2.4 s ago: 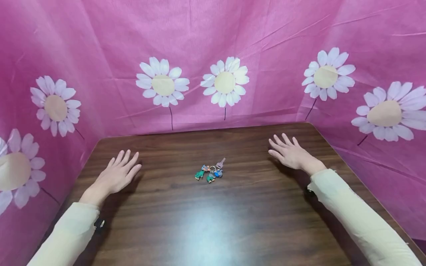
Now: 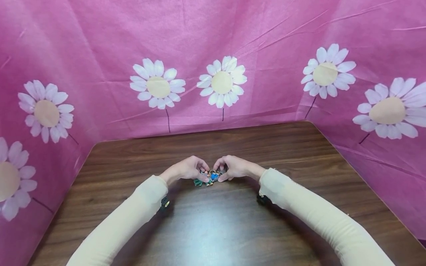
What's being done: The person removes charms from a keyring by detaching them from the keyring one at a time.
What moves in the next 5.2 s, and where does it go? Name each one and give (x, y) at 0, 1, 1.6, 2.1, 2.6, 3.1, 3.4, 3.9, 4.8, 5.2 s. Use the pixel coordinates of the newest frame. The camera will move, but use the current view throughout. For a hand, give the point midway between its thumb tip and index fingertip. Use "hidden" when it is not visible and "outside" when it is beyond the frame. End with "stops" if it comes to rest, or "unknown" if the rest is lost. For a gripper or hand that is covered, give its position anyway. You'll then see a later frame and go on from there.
keyring with key and green charms: (209, 177) (212, 185) (216, 178) (222, 184) (217, 184) (218, 186) stops
small blue charm: (214, 177) (220, 186) (223, 183) hidden hidden hidden hidden (210, 189) stops
left hand: (212, 178) (211, 188) (211, 178) (227, 190) (224, 183) (223, 182) (223, 184) (219, 182) (216, 185) (219, 183)

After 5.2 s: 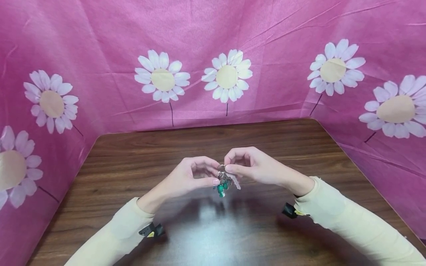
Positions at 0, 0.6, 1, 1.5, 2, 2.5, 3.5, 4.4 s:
keyring with key and green charms: (225, 180) (225, 180) (226, 180) (222, 182) (219, 180) (216, 177) stops
small blue charm: (215, 185) (214, 185) (216, 183) (212, 181) (209, 181) stops
left hand: (223, 178) (223, 177) (223, 176) (221, 174) (219, 173) (218, 168) (216, 175) (216, 170)
right hand: (230, 171) (231, 171) (231, 171) (227, 174) (223, 171) stops

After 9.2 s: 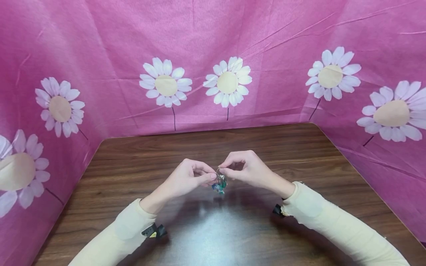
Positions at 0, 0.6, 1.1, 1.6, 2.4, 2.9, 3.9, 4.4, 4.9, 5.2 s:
keyring with key and green charms: (220, 180) (216, 184) (219, 184) (216, 183) (218, 182) (214, 196) (228, 180) (228, 181) stops
small blue charm: (215, 186) (214, 185) (215, 186) (213, 183) (211, 184) (210, 186) (175, 178) (149, 175) (142, 170) (144, 169)
left hand: (220, 179) (219, 173) (220, 174) (218, 172) (216, 177) (215, 175) (178, 162) (147, 164) (138, 165) (138, 164)
right hand: (224, 172) (224, 177) (223, 171) (223, 178) (222, 173) (219, 184) (231, 169) (232, 169) stops

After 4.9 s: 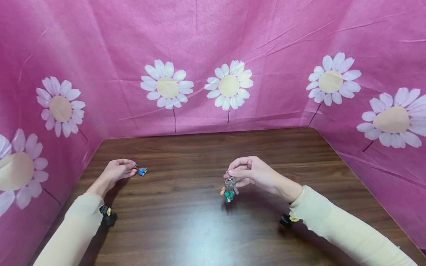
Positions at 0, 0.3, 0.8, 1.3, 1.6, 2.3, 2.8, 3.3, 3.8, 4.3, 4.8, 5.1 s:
keyring with key and green charms: (230, 187) (231, 185) (229, 186) (223, 178) (221, 177) (219, 178) stops
left hand: (137, 166) (138, 166) (141, 161) (198, 174) (223, 182) (222, 180) (222, 179) (225, 182) (223, 179) (219, 175) stops
right hand: (233, 175) (234, 174) (234, 174) (227, 167) (226, 166) (224, 167) (227, 166) stops

